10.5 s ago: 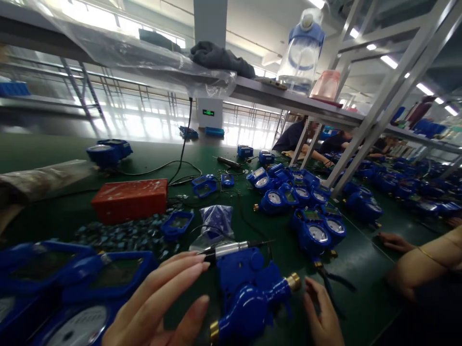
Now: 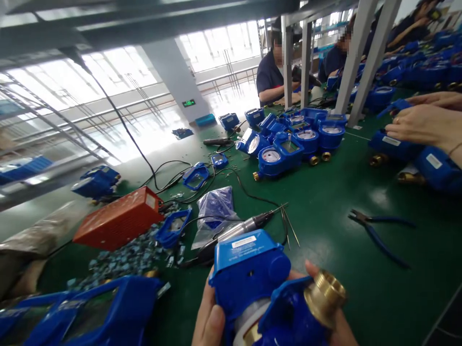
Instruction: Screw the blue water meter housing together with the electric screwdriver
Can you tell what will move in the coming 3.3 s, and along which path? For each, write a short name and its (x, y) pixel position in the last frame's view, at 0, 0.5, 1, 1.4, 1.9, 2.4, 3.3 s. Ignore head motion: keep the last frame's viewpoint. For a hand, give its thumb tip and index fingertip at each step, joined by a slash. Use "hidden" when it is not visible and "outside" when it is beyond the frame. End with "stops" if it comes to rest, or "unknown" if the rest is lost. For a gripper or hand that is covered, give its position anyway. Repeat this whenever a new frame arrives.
blue water meter with brass fittings: (266, 303) (262, 315) (265, 317) (265, 323) (264, 323) (249, 338) (242, 334)
silver and black electric screwdriver: (232, 234) (232, 234) (232, 234) (232, 234) (232, 234) (226, 245) (310, 209)
left hand: (212, 296)/(222, 263) (214, 297)/(230, 265) (222, 283)/(239, 262) (225, 284)/(242, 271) (219, 292)/(234, 274) (208, 305)/(223, 273) (209, 319)/(220, 274)
right hand: (297, 306)/(294, 258) outside/(307, 274) outside/(297, 279) (298, 344)/(308, 273) (337, 247)/(329, 233) (239, 254)/(231, 241) (312, 197)/(273, 171)

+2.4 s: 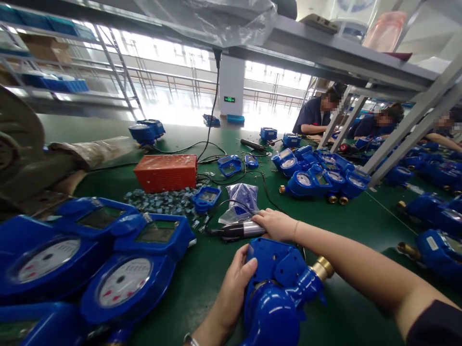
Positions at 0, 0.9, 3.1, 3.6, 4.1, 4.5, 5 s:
blue water meter with brass fittings: (276, 291) (273, 285) (276, 297) (272, 303) (268, 310) stops
silver and black electric screwdriver: (242, 230) (374, 211) hidden (330, 287) (308, 303) (307, 323) (309, 318)
left hand: (255, 254)/(256, 243) (255, 263)/(254, 243) (256, 259)/(256, 247) (254, 261)/(255, 248) stops
right hand: (260, 238)/(255, 226) (401, 197)/(384, 181) unknown

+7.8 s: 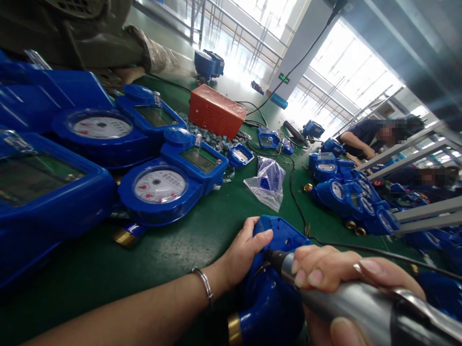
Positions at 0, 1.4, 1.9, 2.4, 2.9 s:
silver and black electric screwdriver: (372, 310) (363, 316) (356, 315) (360, 329) (348, 340)
right hand: (350, 317)/(382, 276) (336, 327)/(378, 291) (335, 329)/(375, 299) (340, 306)/(325, 320) (345, 326)/(320, 329)

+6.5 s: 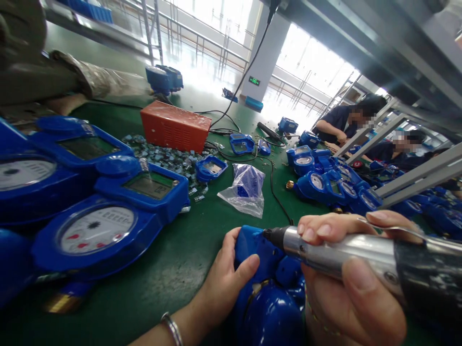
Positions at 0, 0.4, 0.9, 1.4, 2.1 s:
silver and black electric screwdriver: (379, 262) (376, 270) (378, 266) (375, 269) (370, 270)
right hand: (357, 272)/(391, 226) (351, 275)/(383, 231) (356, 268)/(382, 226) (347, 272)/(384, 233) (343, 272)/(377, 226)

